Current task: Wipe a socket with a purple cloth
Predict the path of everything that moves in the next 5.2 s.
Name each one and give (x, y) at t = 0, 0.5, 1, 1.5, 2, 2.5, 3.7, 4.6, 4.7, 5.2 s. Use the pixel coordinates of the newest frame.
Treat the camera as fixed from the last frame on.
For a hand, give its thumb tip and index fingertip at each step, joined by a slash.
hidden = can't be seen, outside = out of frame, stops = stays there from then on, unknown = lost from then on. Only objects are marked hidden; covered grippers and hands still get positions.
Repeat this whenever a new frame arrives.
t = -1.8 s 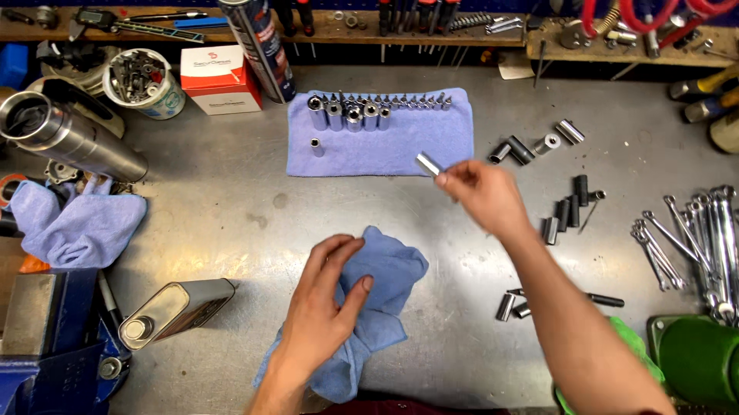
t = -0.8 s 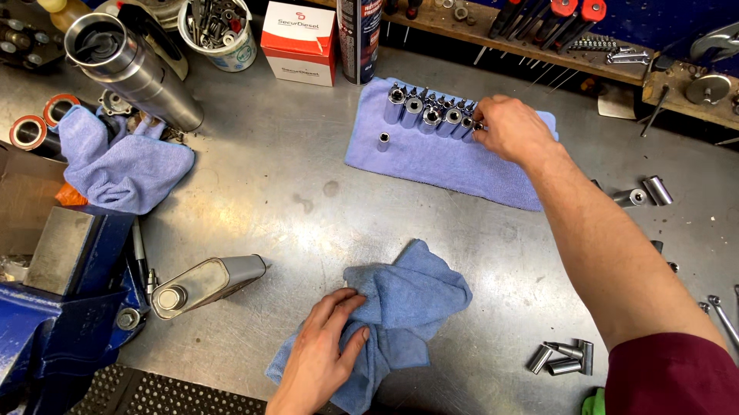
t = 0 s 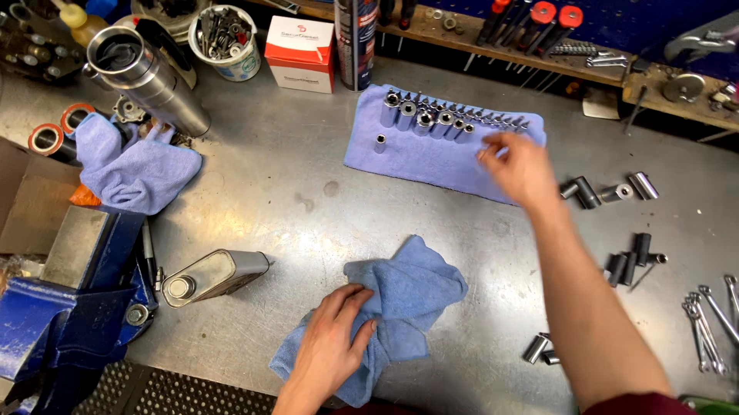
blue-purple microfiber cloth: (413, 290) (405, 298) (465, 355) (475, 384) (475, 362) (437, 335) (435, 346) (437, 359) (438, 364) (448, 367)
wide chrome deep socket: (604, 284) (604, 284) (604, 284) (604, 284) (604, 284) (609, 281) (462, 319) (500, 369) (498, 366) (494, 370)
left hand: (373, 323)/(371, 294) (387, 299)/(389, 285) (432, 319)/(444, 304) (492, 401)/(512, 389) (480, 339)/(472, 347) (422, 313)/(408, 293) (428, 305)/(423, 314) (455, 354)/(454, 343) (456, 361)/(451, 356) (500, 372)/(487, 371)
right hand: (477, 155)/(481, 146) (448, 307)/(446, 295) outside/(531, 403) (520, 413)/(514, 368) (531, 373)/(536, 344) (594, 288)/(613, 272) (457, 343)/(461, 302) (490, 401)/(496, 347) (492, 401)/(495, 342) (493, 405)/(501, 356)

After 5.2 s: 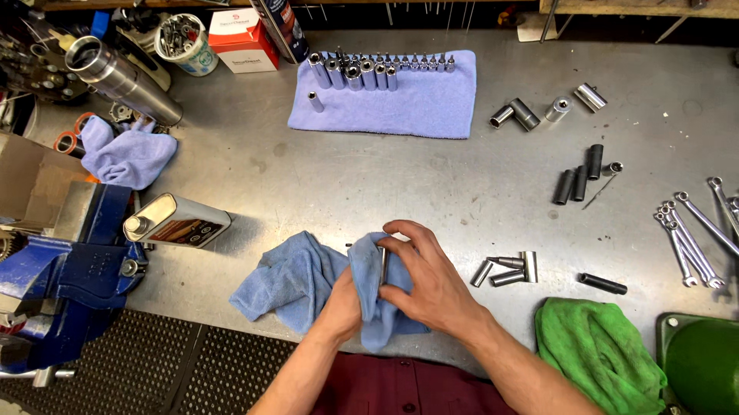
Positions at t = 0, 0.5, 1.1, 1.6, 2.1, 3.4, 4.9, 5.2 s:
blue-purple microfiber cloth: (376, 288) (383, 295) (384, 299) (389, 305) (388, 307) (395, 308) (384, 263) (381, 263)
wide chrome deep socket: (382, 265) (389, 259) (382, 262) (389, 270) (395, 285) (403, 294) (383, 313) (389, 306)
left hand: (396, 270)/(395, 278) (400, 267)/(404, 273) (388, 272)/(397, 274) (399, 285)/(412, 282) (394, 292)/(410, 285) (399, 310)/(397, 327) (358, 261)/(407, 243) (333, 256)/(402, 239)
right hand: (370, 288)/(375, 245) (374, 282)/(382, 236) (385, 289)/(382, 246) (381, 299)/(384, 245) (388, 311)/(391, 255) (394, 305)/(404, 263) (384, 330)/(393, 273) (386, 328)/(401, 272)

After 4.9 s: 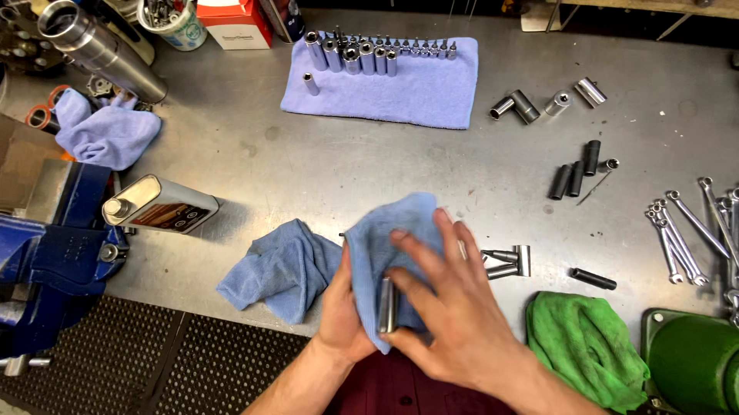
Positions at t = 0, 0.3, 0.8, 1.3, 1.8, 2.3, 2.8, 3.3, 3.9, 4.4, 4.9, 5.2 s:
blue-purple microfiber cloth: (387, 254) (384, 253) (398, 282) (396, 301) (395, 304) (385, 295) (399, 298) (405, 314) (409, 331) (405, 305) (400, 304) (407, 315)
wide chrome deep socket: (387, 304) (393, 298) (402, 277) (392, 284) (380, 288) (389, 279) (402, 284) (416, 290) (421, 309) (419, 297) (416, 292) (426, 293)
left hand: (361, 251)/(411, 233) (334, 245)/(406, 229) (344, 268)/(385, 259) (359, 271)/(401, 264) (370, 275)/(409, 268) (382, 287)/(419, 280) (388, 284)/(422, 276) (387, 293)/(419, 283) (408, 299)/(434, 288) (414, 323)/(436, 308) stops
right hand: (387, 322)/(398, 264) (389, 320)/(405, 263) (400, 300)/(399, 248) (386, 306)/(392, 257) (380, 317)/(377, 266) (390, 301)/(389, 256) (401, 298)/(407, 251) (410, 328)/(416, 252) (424, 354)/(411, 270) (410, 318)/(422, 275) (407, 312)/(410, 267) (410, 321)/(423, 269)

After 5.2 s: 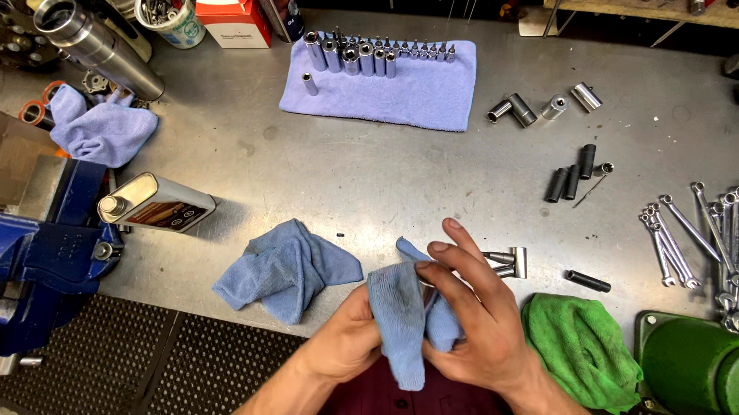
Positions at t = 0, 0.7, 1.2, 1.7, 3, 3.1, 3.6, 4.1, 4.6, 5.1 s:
blue-purple microfiber cloth: (404, 317) (402, 302) (409, 307) (393, 291) (364, 259) (363, 266) (394, 274) (374, 258) (349, 250) (334, 239)
wide chrome deep socket: (424, 295) (416, 282) (422, 271) (405, 270) hidden hidden hidden (363, 239) (307, 231) (334, 244)
left hand: (414, 327)/(429, 308) (412, 288)/(422, 288) (391, 281)/(409, 288) (362, 268)/(390, 280) (336, 223)/(351, 235) (330, 225)/(336, 245) (379, 255)/(386, 256) (346, 257)/(349, 281) (280, 237)/(294, 240) (312, 250)/(321, 257)
right hand: (407, 323)/(421, 271) (406, 298)/(404, 255) (418, 302)/(405, 246) (403, 299)/(422, 231) (399, 282)/(389, 279) (391, 294)/(381, 288) (409, 250)/(412, 278) (421, 228)/(406, 216) (416, 264)/(423, 260) (349, 260)/(346, 242)

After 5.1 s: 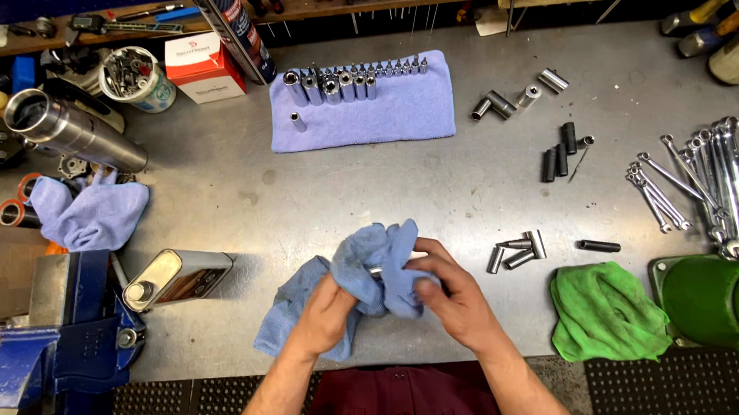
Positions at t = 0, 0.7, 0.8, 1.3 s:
blue-purple microfiber cloth: (381, 267) (385, 246) (394, 273) (415, 247)
wide chrome deep socket: (375, 271) (394, 253) (397, 255) (393, 261)
left hand: (357, 282)/(366, 287) (366, 243)/(378, 243) (363, 243)/(376, 237) (357, 250)/(366, 237)
right hand: (413, 288)/(399, 269) (407, 255)/(403, 252) (414, 233)/(409, 252) (461, 273)/(459, 225)

